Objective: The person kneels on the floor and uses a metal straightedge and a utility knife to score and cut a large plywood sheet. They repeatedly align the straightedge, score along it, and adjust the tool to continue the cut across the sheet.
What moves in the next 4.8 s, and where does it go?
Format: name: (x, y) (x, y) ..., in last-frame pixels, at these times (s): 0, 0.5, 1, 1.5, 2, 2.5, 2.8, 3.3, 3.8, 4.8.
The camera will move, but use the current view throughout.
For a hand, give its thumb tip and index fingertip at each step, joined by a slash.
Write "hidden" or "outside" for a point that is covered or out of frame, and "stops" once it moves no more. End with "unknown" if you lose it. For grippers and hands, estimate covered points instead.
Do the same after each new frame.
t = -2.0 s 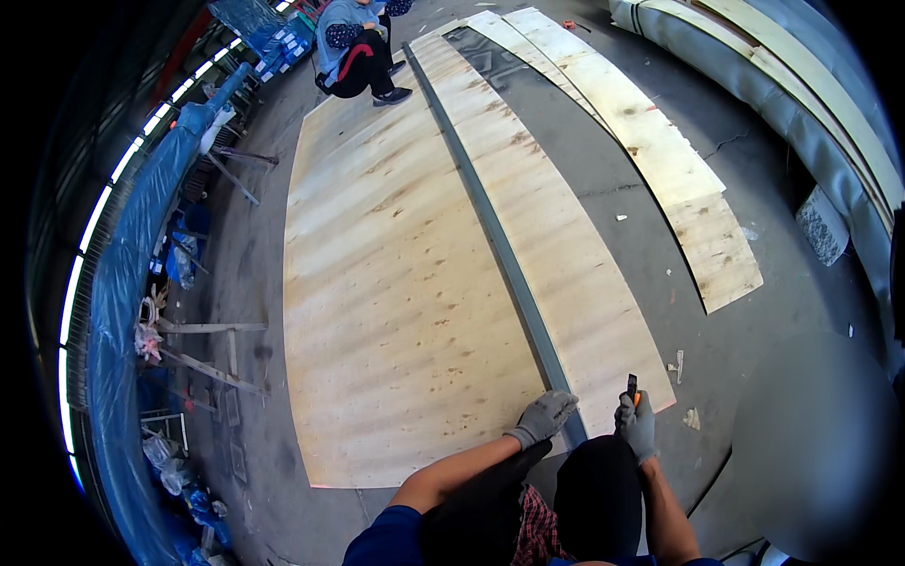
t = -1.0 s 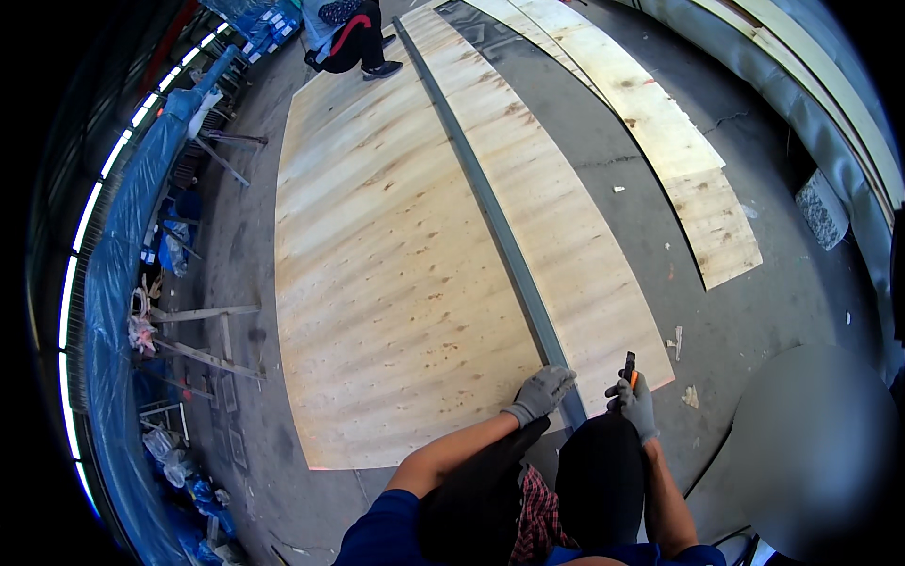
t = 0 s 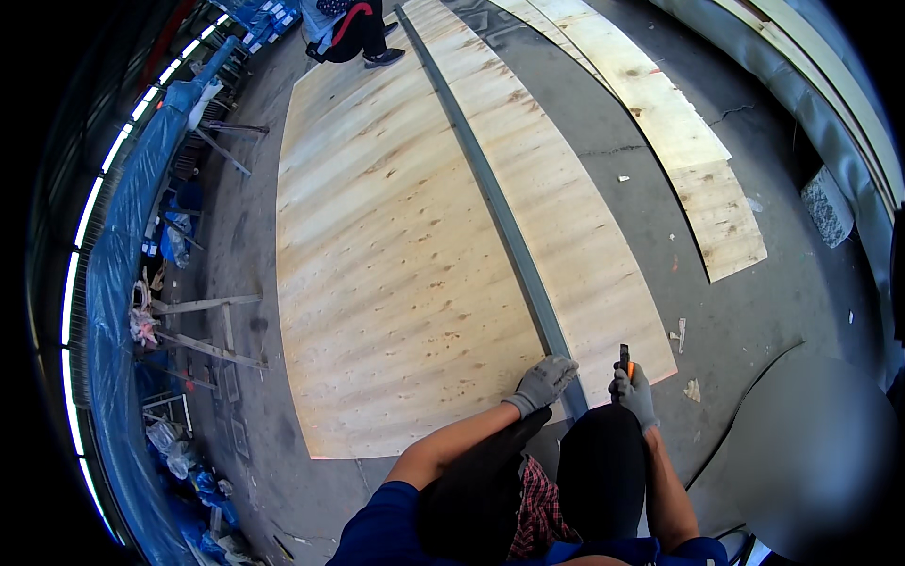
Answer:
orange utility knife: (628, 369) (630, 372) (594, 383) (595, 410) (587, 385) (583, 386) (591, 397) (601, 390) (607, 377) (590, 286)
long gray metal straightedge: (492, 197) (492, 197) (527, 258) (504, 206) (524, 267) (501, 228) (488, 191) (490, 190) (493, 192) (496, 207)
left hand: (573, 372)/(573, 367) (553, 357)/(554, 352) (555, 362)/(552, 347) (561, 372)/(559, 353) (559, 374)/(557, 354) (559, 376)/(557, 358) (560, 373)/(558, 354) (561, 374)/(559, 355) (562, 374)/(560, 355) (534, 285)/(513, 239)
right hand: (616, 371)/(616, 368) (618, 372)/(617, 371) (590, 390)/(597, 389) (603, 416)/(611, 414) (585, 390)/(594, 389) (587, 390)/(592, 389) (591, 401)/(600, 399) (597, 397)/(608, 393) (600, 381)/(606, 384) (576, 275)/(587, 287)

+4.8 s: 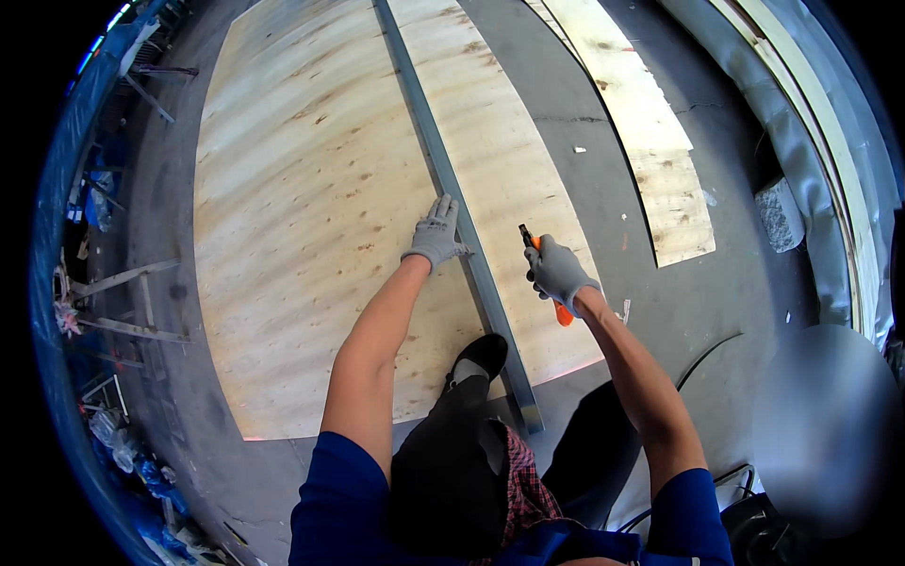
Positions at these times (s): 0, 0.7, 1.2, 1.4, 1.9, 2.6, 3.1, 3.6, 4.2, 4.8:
orange utility knife: (542, 262) (480, 187) (475, 193) (472, 206) (492, 272) (533, 344) (495, 234) (501, 262) (521, 355) (544, 407)
long gray metal straightedge: (437, 163) (425, 123) (423, 116) (424, 119) (433, 154) (439, 168) (442, 170) (443, 175) (443, 187) (443, 188)
right hand: (527, 249)/(538, 261) (470, 174)/(470, 183) (460, 176)/(468, 178) (464, 196)/(471, 197) (490, 267)/(493, 265) (530, 336)/(530, 338) (485, 230)/(484, 235) (487, 253)/(486, 255) (523, 355)/(526, 354) (545, 413)/(550, 415)

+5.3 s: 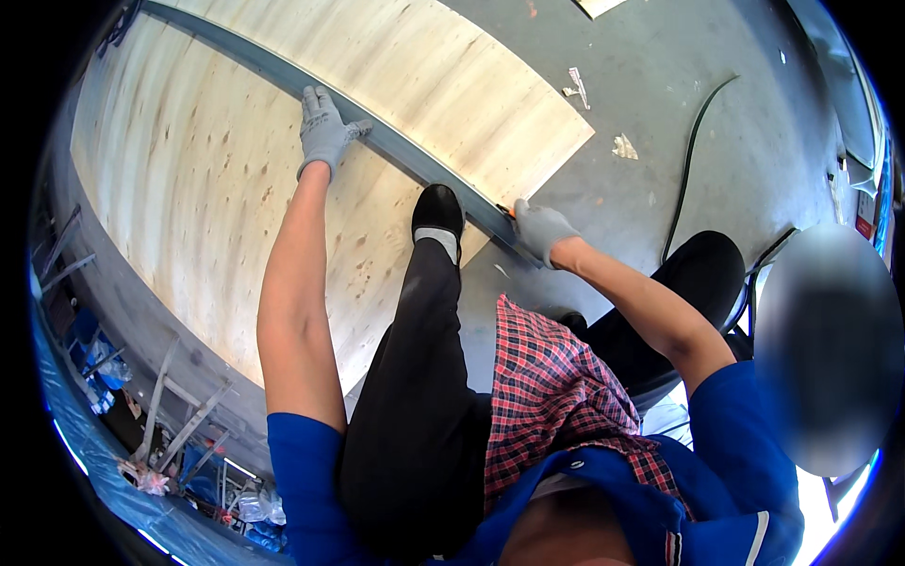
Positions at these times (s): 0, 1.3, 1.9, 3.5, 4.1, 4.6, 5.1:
orange utility knife: (515, 218) (520, 221) (438, 146) (528, 217) (499, 204) (549, 245) (542, 239)
right hand: (522, 225)/(529, 221) (524, 227)/(535, 226) (445, 148)/(451, 146) (532, 226)/(541, 225) (507, 207)/(513, 204) (552, 247)/(561, 243) (540, 240)/(551, 238)

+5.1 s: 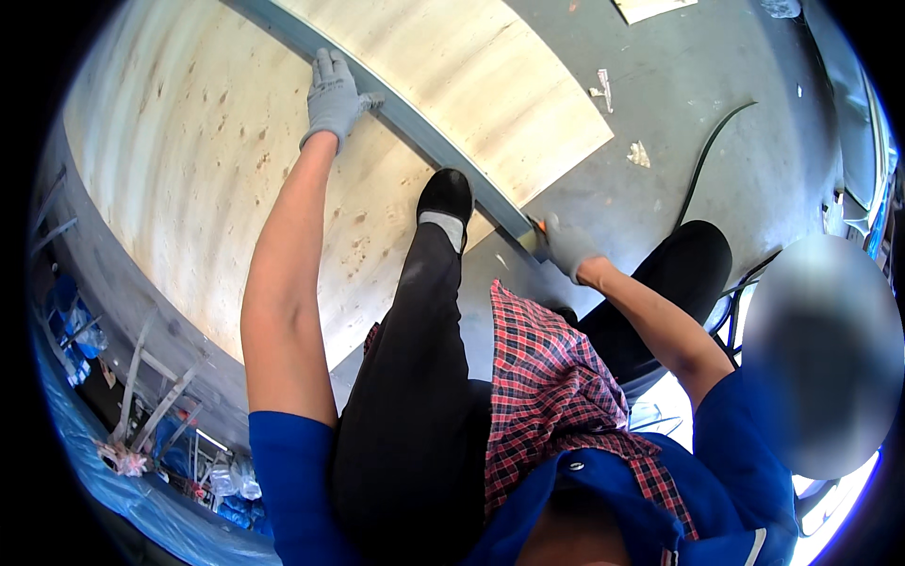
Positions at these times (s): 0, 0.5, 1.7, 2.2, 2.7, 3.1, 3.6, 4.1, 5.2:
orange utility knife: (544, 229) (535, 222) (545, 235) (453, 107) (354, 17) (390, 37) (507, 152) (409, 56) (452, 32)
long gray metal straightedge: (312, 48) (310, 44) (304, 46) (303, 41) (281, 22) (292, 28) (290, 34) (285, 25) (197, 1)
left hand: (377, 93)/(333, 47) (373, 93)/(328, 49) (373, 97)/(329, 53) (380, 97)/(332, 52) (397, 102)/(343, 52) (398, 100)/(348, 47) (387, 99)/(337, 52) (382, 92)/(345, 51) (378, 13)/outside
right hand: (542, 230)/(553, 229) (534, 227)/(544, 223) (545, 240)/(552, 234) (453, 110)/(465, 109) (331, 22)/(336, 29) (358, 44)/(370, 48) (472, 135)/(486, 141) (374, 34)/(370, 54) (415, 14)/(404, 22)

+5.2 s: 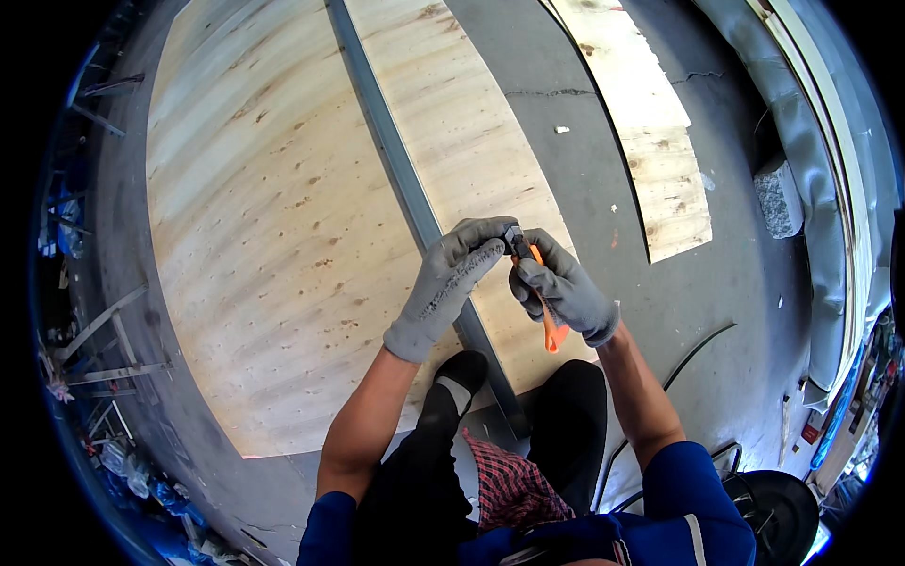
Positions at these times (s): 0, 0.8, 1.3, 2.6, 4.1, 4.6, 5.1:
orange utility knife: (536, 283) (542, 317) (549, 331) (436, 174) (463, 258) (512, 366) (523, 282)
long gray metal straightedge: (392, 149) (392, 149) (392, 149) (392, 151) (401, 168) (403, 177) (396, 165)
left hand: (497, 246)/(508, 226) (512, 250)/(514, 263) (515, 255)/(532, 267) (461, 288)/(435, 240) (450, 278)/(431, 232) (453, 273)/(428, 230) (456, 293)/(429, 232)
right hand: (521, 263)/(507, 254) (537, 280)/(534, 303) (550, 291)/(550, 323) (419, 157)/(427, 155) (455, 258)/(465, 246) (512, 363)/(515, 356) (521, 285)/(531, 283)

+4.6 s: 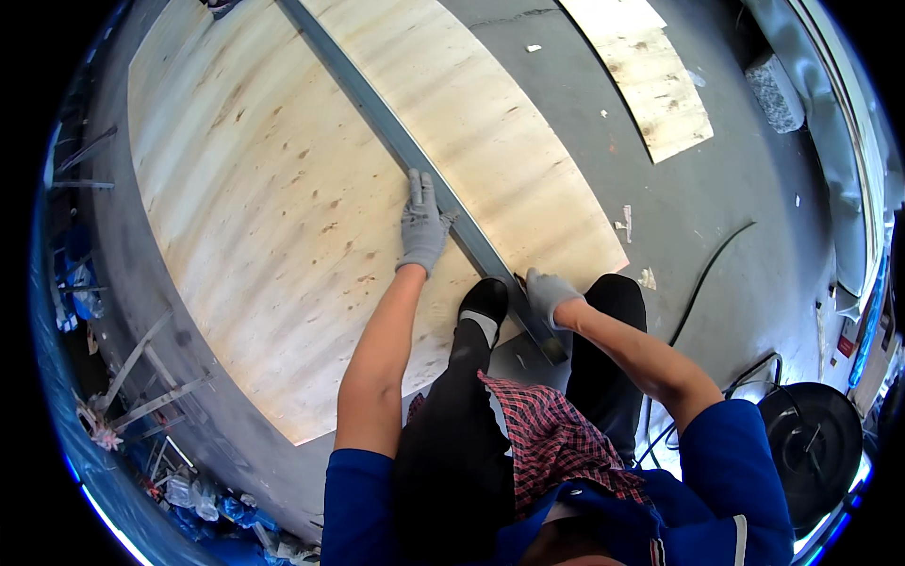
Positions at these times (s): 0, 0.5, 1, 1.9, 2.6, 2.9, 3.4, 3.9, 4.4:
orange utility knife: (534, 293) (528, 204) (519, 243) (450, 116) (374, 30) (347, 12) (351, 18) (354, 25) (372, 37)
long gray metal straightedge: (389, 130) (381, 116) (373, 104) (266, 17) stops
left hand: (457, 210)/(424, 173) (464, 229)/(425, 175) (436, 214)/(429, 177) (383, 169)/(387, 142) (319, 90)/(298, 82) stops
right hand: (534, 289)/(536, 282) (526, 207)/(536, 203) (505, 234)/(514, 226) (435, 104)/(447, 101) (349, 25)/(364, 32) (336, 14)/(340, 19) (330, 11)/(339, 14) (333, 19)/(343, 21) (352, 35)/(363, 37)

